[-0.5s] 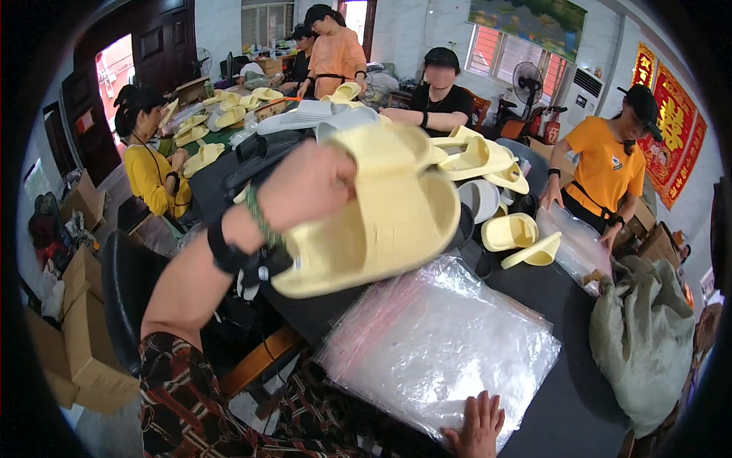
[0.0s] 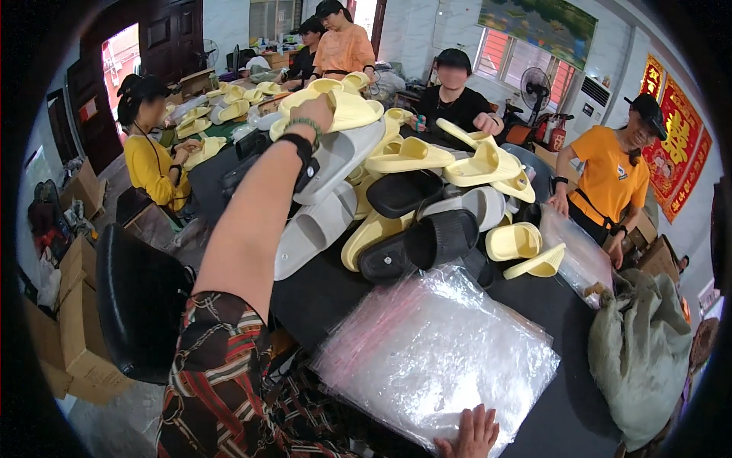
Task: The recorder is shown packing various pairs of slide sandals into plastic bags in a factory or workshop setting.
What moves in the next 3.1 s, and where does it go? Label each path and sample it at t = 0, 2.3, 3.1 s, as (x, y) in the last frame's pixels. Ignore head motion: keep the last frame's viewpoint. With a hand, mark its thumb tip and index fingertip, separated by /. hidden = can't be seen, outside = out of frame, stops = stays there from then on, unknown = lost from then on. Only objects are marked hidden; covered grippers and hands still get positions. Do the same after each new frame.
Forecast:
left hand: (332, 109)/(325, 108) (422, 424)/(441, 401) (417, 407)/(436, 389)
right hand: (440, 442)/(472, 411) outside/(463, 426) outside

